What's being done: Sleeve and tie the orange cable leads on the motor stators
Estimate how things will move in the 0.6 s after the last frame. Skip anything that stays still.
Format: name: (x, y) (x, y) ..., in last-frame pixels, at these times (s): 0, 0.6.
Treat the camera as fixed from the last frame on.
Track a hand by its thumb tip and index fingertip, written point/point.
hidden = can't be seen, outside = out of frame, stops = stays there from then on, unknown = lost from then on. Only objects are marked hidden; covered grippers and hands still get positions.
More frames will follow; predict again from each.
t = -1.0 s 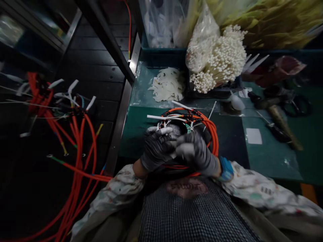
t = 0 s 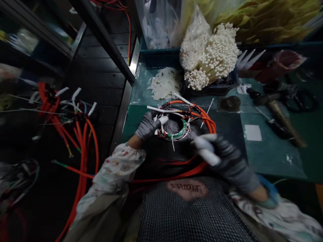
motor stator with orange cable leads: (173, 127) (178, 142)
small white glue bottle: (201, 143) (189, 160)
left hand: (171, 119)/(170, 111) (172, 158)/(174, 140)
right hand: (204, 146)/(204, 138) (189, 162)/(183, 157)

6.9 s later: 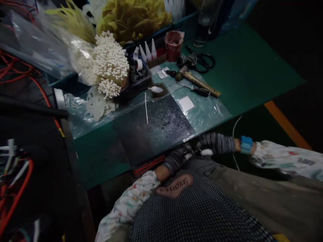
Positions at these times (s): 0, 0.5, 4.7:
left hand: (191, 156)/(193, 149) (168, 155)/(167, 163) (74, 126)/(79, 124)
right hand: (199, 144)/(199, 141) (176, 147)/(172, 142) (125, 123)/(118, 125)

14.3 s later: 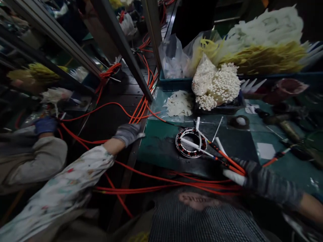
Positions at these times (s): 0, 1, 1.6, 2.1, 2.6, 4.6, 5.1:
motor stator with orange cable leads: (191, 143) (192, 140) (191, 153) stops
left hand: (145, 133)/(142, 129) (163, 140)/(162, 125) (183, 145)/(185, 133) unknown
right hand: (222, 169)/(216, 161) (238, 151)/(229, 140) (214, 135)/(205, 131) (196, 128)/(194, 129) (198, 160)/(194, 162) unknown

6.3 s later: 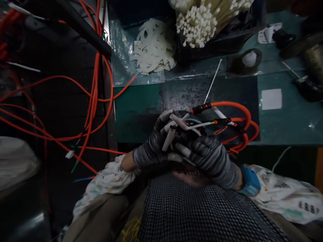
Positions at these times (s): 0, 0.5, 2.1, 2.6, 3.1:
motor stator with orange cable leads: (184, 133) (183, 133) (208, 130) (199, 126) (170, 112)
left hand: (182, 161)/(179, 124) (182, 157)/(181, 128) (208, 145)/(223, 120) (197, 142)/(203, 117) unknown

